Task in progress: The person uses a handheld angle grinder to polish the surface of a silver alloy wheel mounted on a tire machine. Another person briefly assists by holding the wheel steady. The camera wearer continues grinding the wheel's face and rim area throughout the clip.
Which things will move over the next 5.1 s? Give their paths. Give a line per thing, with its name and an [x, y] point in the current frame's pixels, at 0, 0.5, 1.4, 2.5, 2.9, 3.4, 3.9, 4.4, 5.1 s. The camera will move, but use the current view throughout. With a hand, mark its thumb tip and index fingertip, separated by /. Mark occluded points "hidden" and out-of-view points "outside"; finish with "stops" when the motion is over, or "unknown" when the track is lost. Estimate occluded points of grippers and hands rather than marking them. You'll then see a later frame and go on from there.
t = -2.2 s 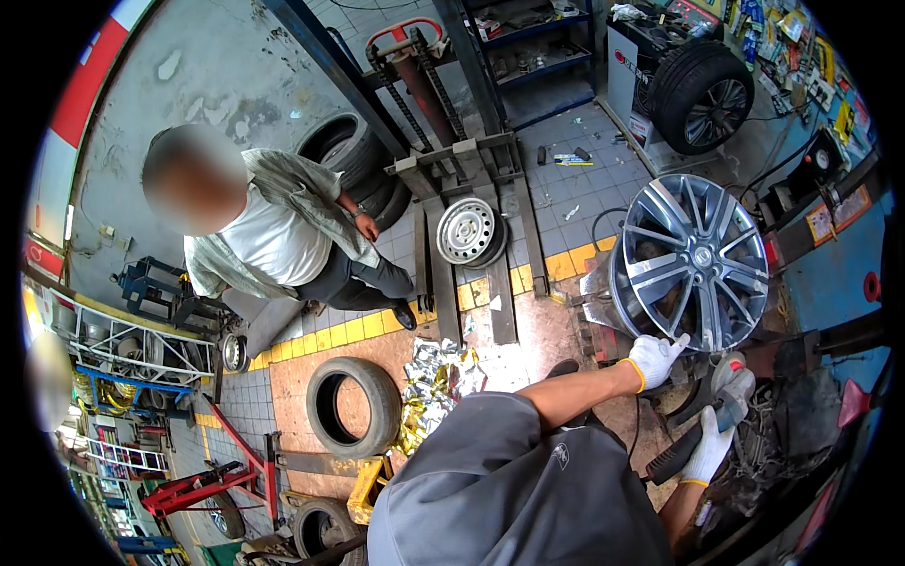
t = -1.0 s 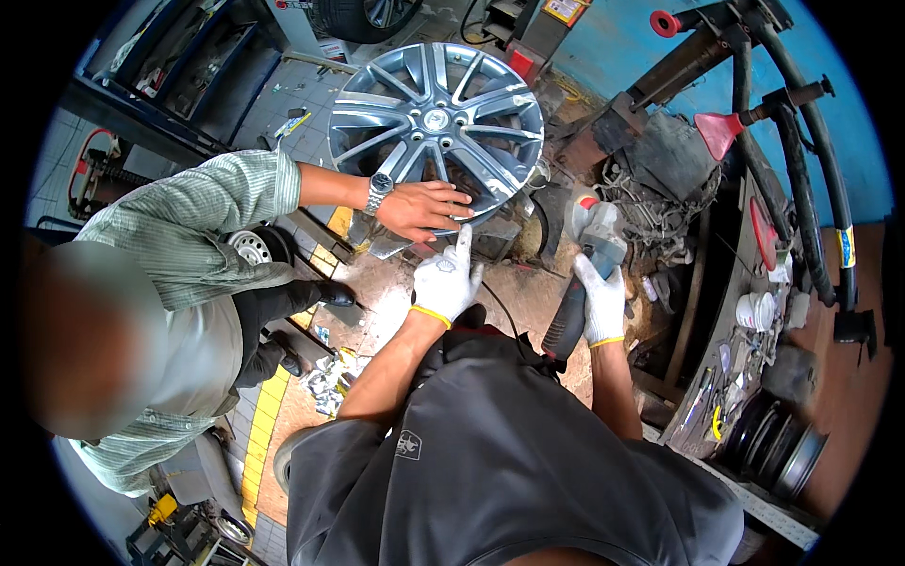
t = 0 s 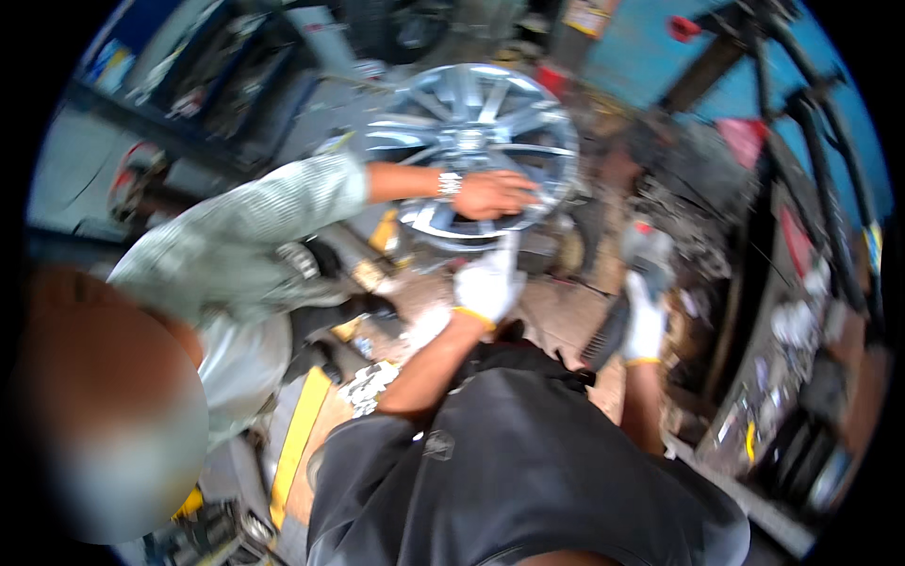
handheld angle grinder: [645, 277] [642, 286] [654, 273] [601, 270] [569, 285] [541, 280] [544, 277] [543, 268] [542, 267]
left hand: [521, 276]/[508, 231] [515, 272]/[504, 228] [554, 224]/[534, 209] [584, 291]/[590, 295] [564, 300]/[574, 302] [535, 295]/[551, 300] [535, 286]/[553, 296] [537, 277]/[553, 286] [536, 273]/[551, 285]
right hand: [637, 280]/[641, 271] [630, 284]/[637, 280] [636, 271]/[636, 264] [580, 280]/[599, 277] [546, 302]/[582, 298] [517, 298]/[555, 301] [520, 291]/[558, 300] stops

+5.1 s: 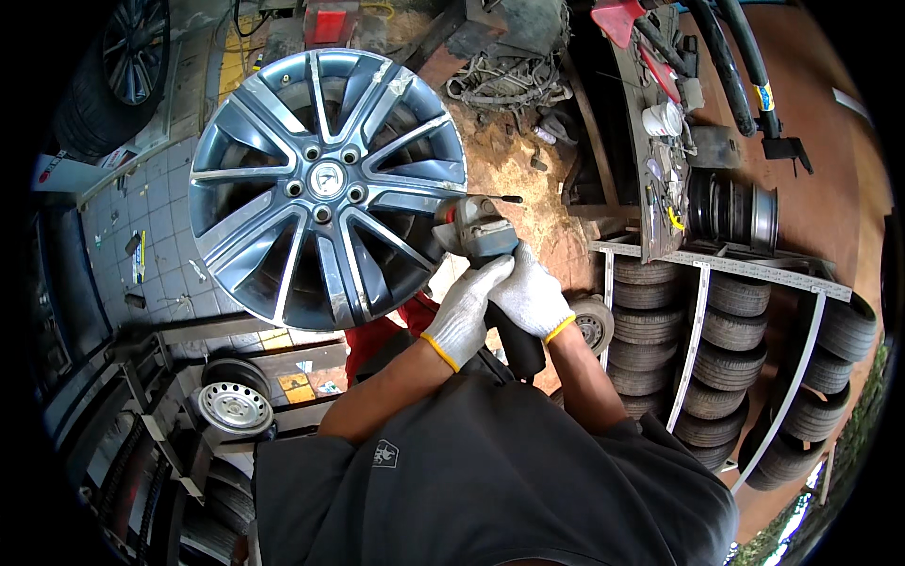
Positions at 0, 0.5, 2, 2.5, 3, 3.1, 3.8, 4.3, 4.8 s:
handheld angle grinder: [492, 245] [492, 245] [493, 249] [492, 247] [503, 261] [495, 259] [497, 253] [509, 239] [493, 224]
left hand: [503, 261]/[513, 256] [501, 260]/[513, 256] [503, 268]/[517, 262] [501, 265]/[511, 260] [516, 279]/[522, 271] [511, 278]/[518, 270] [509, 272]/[522, 262] [517, 257]/[525, 250] [505, 242]/[513, 235]
right hand: [492, 276]/[514, 260] [489, 275]/[512, 259] [490, 281]/[514, 259] [486, 275]/[509, 255] [502, 291]/[523, 272] [497, 290]/[517, 269] [499, 284]/[520, 260] [507, 271]/[527, 251] [494, 254]/[515, 236]

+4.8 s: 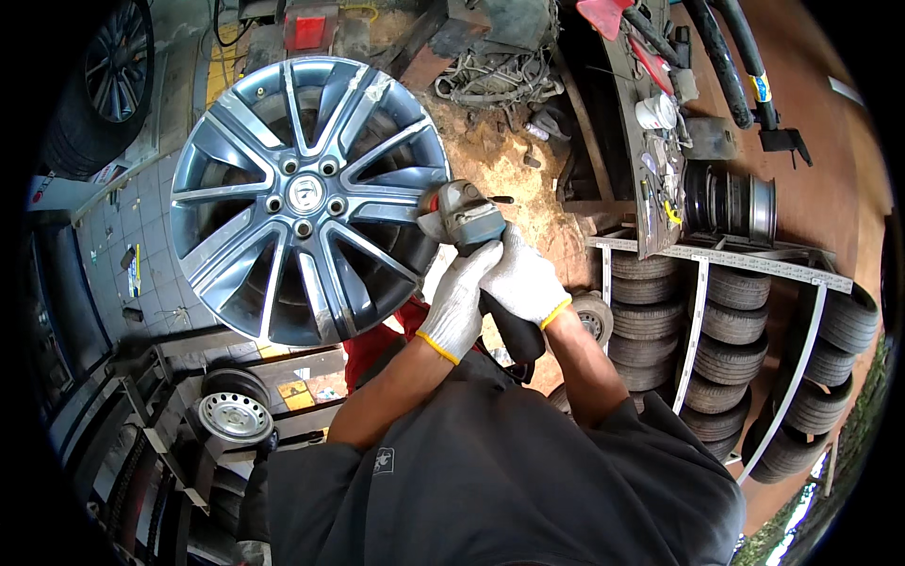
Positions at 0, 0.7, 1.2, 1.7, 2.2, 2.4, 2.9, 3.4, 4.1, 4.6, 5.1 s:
handheld angle grinder: [479, 231] [478, 233] [474, 229] [477, 232] [484, 229] [495, 231] [487, 223] [491, 220] [500, 243] [477, 229] [489, 243]
left hand: [492, 250]/[500, 242] [488, 248]/[497, 246] [488, 251]/[498, 245] [492, 252]/[500, 246] [496, 249]/[504, 243] [505, 251]/[512, 245] [498, 241]/[507, 240] [503, 240]/[511, 238] [513, 262]/[515, 258] [495, 248]/[499, 242] [509, 259]/[512, 253]
right hand: [481, 262]/[503, 241] [477, 264]/[499, 246] [471, 264]/[497, 245] [475, 263]/[500, 248] [479, 262]/[505, 246] [489, 263]/[513, 250] [483, 254]/[504, 241] [487, 251]/[506, 235] [498, 274]/[511, 254] [486, 261]/[497, 243] [495, 273]/[506, 252]

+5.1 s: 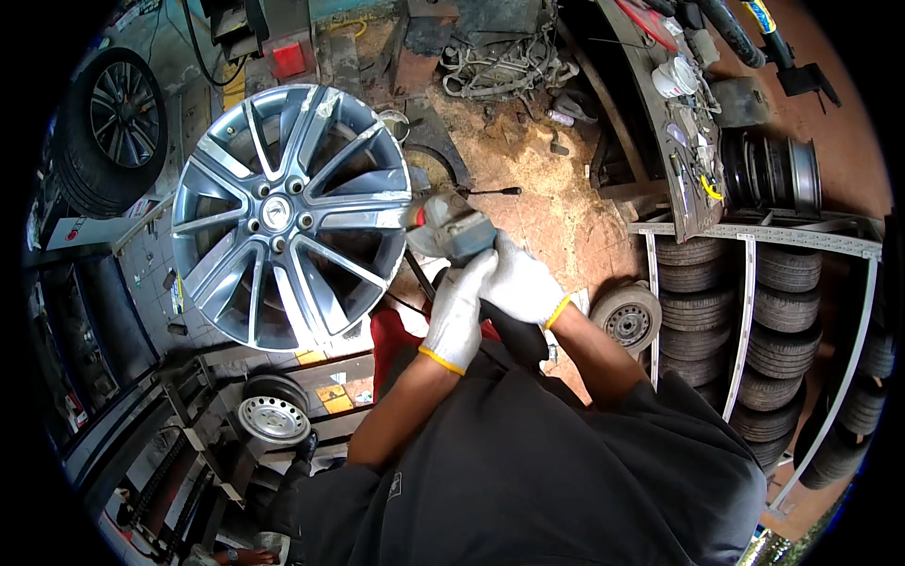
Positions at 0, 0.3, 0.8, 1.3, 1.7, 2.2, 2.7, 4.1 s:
handheld angle grinder: [468, 239] [461, 237] [443, 221] [440, 204] [438, 193] [434, 190] [466, 212] [465, 190]
left hand: [486, 255]/[496, 248] [479, 252]/[486, 244] [457, 240]/[467, 227] [456, 224]/[472, 207] [453, 210]/[472, 190] [445, 205]/[469, 184] [482, 229]/[500, 215] [495, 197]/[488, 189]
right hand: [479, 271]/[495, 247] [471, 270]/[487, 247] [457, 253]/[474, 231] [453, 233]/[479, 213] [451, 222]/[477, 201] [448, 219]/[475, 198] [473, 248]/[500, 216] [482, 217]/[490, 187]

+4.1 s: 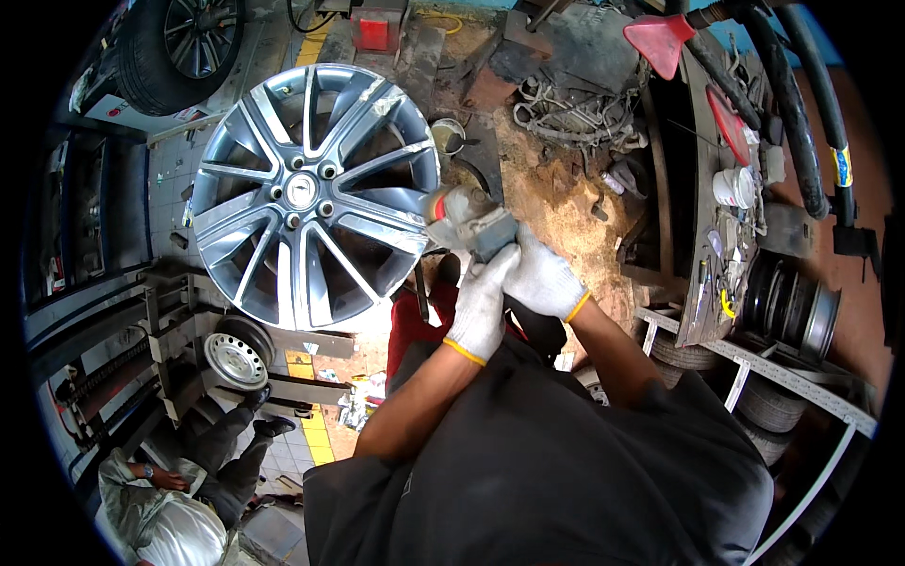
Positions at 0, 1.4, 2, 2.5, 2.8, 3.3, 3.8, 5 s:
handheld angle grinder: [491, 236] [493, 267] [455, 280] [443, 282] [439, 281] [437, 276] [435, 274] [430, 282]
left hand: [515, 256]/[512, 243] [511, 278]/[505, 264] [478, 291]/[460, 281] [465, 294]/[448, 283] [458, 292]/[440, 284] [456, 291]/[438, 283] [454, 288]/[434, 280] [441, 295]/[432, 286]
right hand: [496, 269]/[516, 241] [490, 297]/[491, 262] [448, 309]/[443, 280] [440, 310]/[432, 282] [438, 308]/[426, 284] [437, 306]/[424, 283] [434, 302]/[420, 279] [431, 300]/[418, 280]

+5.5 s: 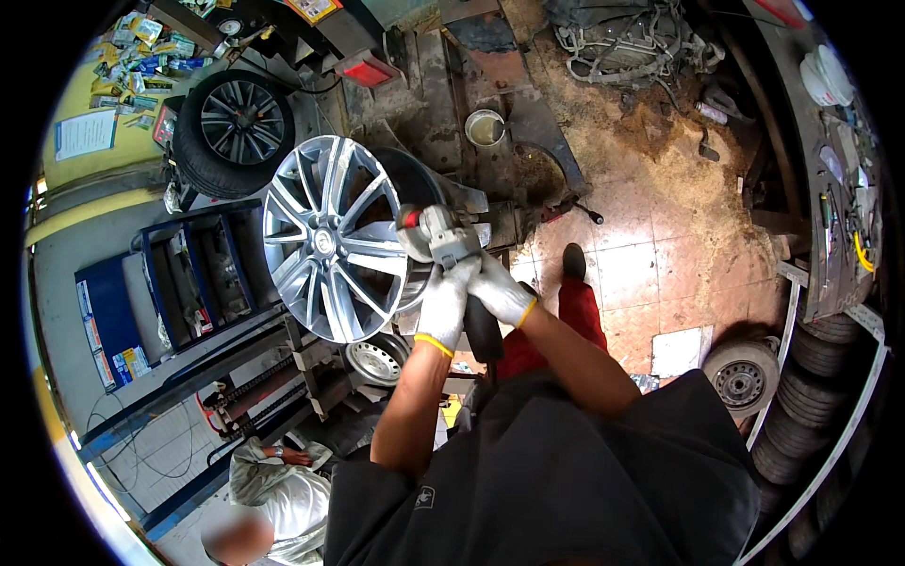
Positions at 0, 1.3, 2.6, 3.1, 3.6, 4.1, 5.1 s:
handheld angle grinder: [457, 252] [461, 231] [464, 230] [454, 220] [460, 229] [480, 254] [467, 282]
left hand: [473, 261]/[467, 252] [477, 234]/[474, 232] [480, 232]/[482, 229] [471, 225]/[474, 224] [475, 228]/[476, 229] [497, 261]/[492, 257] [482, 295]/[476, 281]
right hand: [457, 276]/[451, 255] [463, 250]/[457, 240] [465, 251]/[460, 240] [460, 242]/[453, 234] [461, 249]/[454, 245] [482, 279]/[476, 259] [470, 305]/[466, 281]

